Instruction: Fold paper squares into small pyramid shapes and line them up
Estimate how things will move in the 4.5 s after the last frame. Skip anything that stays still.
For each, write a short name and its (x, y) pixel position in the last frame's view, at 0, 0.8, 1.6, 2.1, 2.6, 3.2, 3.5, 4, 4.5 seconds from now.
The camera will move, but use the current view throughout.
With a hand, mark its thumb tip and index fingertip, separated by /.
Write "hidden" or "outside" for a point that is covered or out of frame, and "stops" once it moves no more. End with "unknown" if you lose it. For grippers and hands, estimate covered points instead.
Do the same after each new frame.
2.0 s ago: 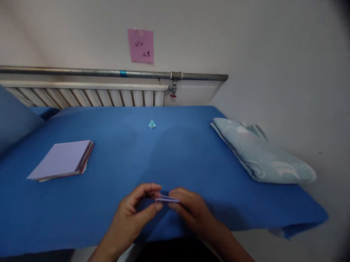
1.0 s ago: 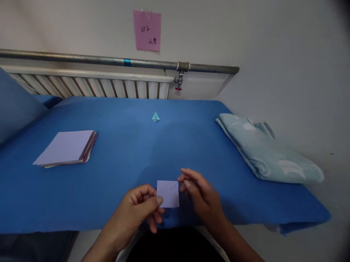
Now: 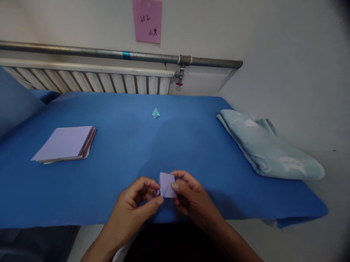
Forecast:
folded lavender paper: (167, 186) (168, 185) (167, 195) (160, 179) (163, 173) (162, 174) (161, 175) (162, 179) (165, 180)
left hand: (162, 198)/(159, 191) (153, 179)/(155, 179) (163, 186)/(163, 193) (162, 177)/(160, 179) (164, 177)/(168, 176) (162, 176)/(162, 179) (161, 176)/(160, 178) (162, 174)/(160, 177) (159, 181)/(157, 182)
right hand: (172, 182)/(170, 176) (177, 182)/(177, 188) (170, 181)/(171, 184) (179, 174)/(177, 172) (172, 175)/(171, 172) (178, 174)/(174, 169) (174, 178)/(171, 175) (167, 184)/(164, 176) (173, 179)/(168, 175)

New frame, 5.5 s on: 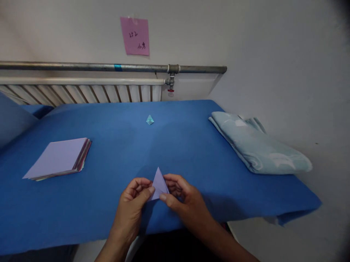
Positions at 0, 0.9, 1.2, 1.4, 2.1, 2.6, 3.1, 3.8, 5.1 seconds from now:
folded lavender paper: (159, 186) (160, 186) (163, 201) (162, 204) (156, 200) (156, 191) (160, 188) (160, 190) (152, 193)
left hand: (154, 185)/(148, 182) (158, 188)/(157, 196) (155, 187)/(157, 193) (159, 195)/(158, 199) (160, 196)/(159, 197) (155, 187)/(156, 186) (159, 190)/(159, 183) (153, 188)/(156, 186) (153, 186)/(156, 183)
right hand: (162, 194)/(161, 178) (164, 191)/(166, 197) (167, 198)/(169, 203) (167, 201)/(167, 206) (162, 195)/(161, 195) (164, 190)/(166, 190) (163, 189)/(159, 184) (171, 190)/(165, 186) (162, 198)/(160, 188)

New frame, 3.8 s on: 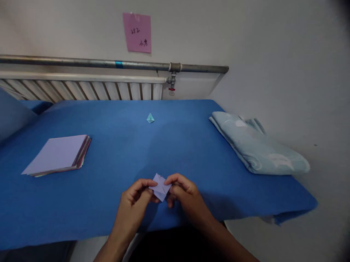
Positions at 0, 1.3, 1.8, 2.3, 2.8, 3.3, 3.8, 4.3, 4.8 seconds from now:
folded lavender paper: (160, 188) (153, 191) (151, 195) (153, 196) (150, 191) (146, 188) (156, 198) (156, 201) (156, 196)
left hand: (154, 186)/(156, 185) (153, 184)/(156, 181) (155, 189)/(155, 189) (156, 189)/(157, 185) (148, 183)/(151, 179) (142, 188)/(144, 179) (146, 199)/(148, 187) (146, 202)/(149, 196) (153, 192)/(147, 189)
right hand: (171, 188)/(166, 184) (163, 196)/(161, 186) (160, 190)/(160, 187) (163, 185)/(164, 182) (174, 183)/(171, 184) (155, 212)/(158, 194) (166, 200)/(159, 191) (174, 200)/(158, 198) (167, 206)/(160, 197)

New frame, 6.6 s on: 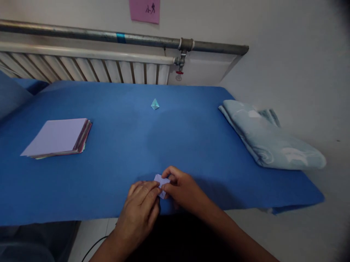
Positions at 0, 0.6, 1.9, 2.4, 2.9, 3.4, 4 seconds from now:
left hand: (155, 198)/(163, 190) (157, 193)/(163, 190) (158, 195)/(162, 188) (154, 190)/(156, 186) (153, 185)/(153, 186) (152, 184)/(152, 187) (151, 184)/(152, 189)
right hand: (166, 186)/(162, 178) (172, 191)/(166, 189) (168, 191)/(164, 190) (171, 183)/(165, 185) (169, 180)/(166, 184) stops

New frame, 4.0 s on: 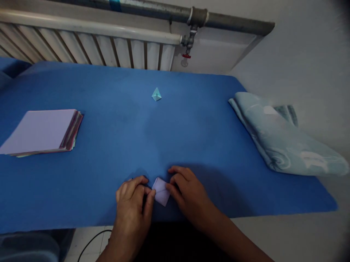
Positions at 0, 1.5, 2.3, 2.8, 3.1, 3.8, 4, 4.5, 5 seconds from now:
folded lavender paper: (160, 191) (161, 190) (165, 194) (164, 189) (171, 186) (168, 188) (167, 188) (166, 182) (165, 181)
left hand: (151, 190)/(151, 194) (163, 206)/(166, 192) (161, 186)/(171, 181) (166, 186)/(157, 185) (169, 183)/(160, 183) (159, 198)/(166, 193) (158, 196)/(164, 193) (159, 190)/(161, 189) (159, 188)/(157, 190)
right hand: (169, 182)/(169, 187) (167, 184)/(171, 185) (175, 184)/(175, 182) (180, 193)/(178, 186) (173, 194)/(177, 195) (178, 191)/(171, 188) (177, 189)/(172, 188) (174, 182)/(173, 186) (172, 180)/(174, 184)

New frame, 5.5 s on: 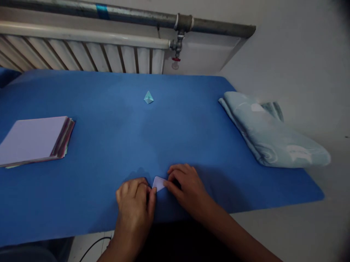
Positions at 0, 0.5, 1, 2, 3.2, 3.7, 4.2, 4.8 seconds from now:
folded lavender paper: (159, 183) (159, 183) (160, 183) (161, 185) (164, 213) (164, 219) (163, 225) (167, 202)
left hand: (153, 188)/(151, 192) (152, 193)/(161, 186) (151, 190)/(160, 185) (152, 186)/(159, 183) (160, 207)/(152, 202) (160, 211)/(152, 206) (158, 215)/(151, 207) (161, 195)/(154, 195)
right hand: (165, 180)/(169, 184) (165, 181)/(172, 183) (164, 182)/(171, 182) (190, 184)/(190, 183) (168, 212)/(167, 212) (167, 220)/(166, 216) (166, 223)/(166, 217) (171, 201)/(169, 205)

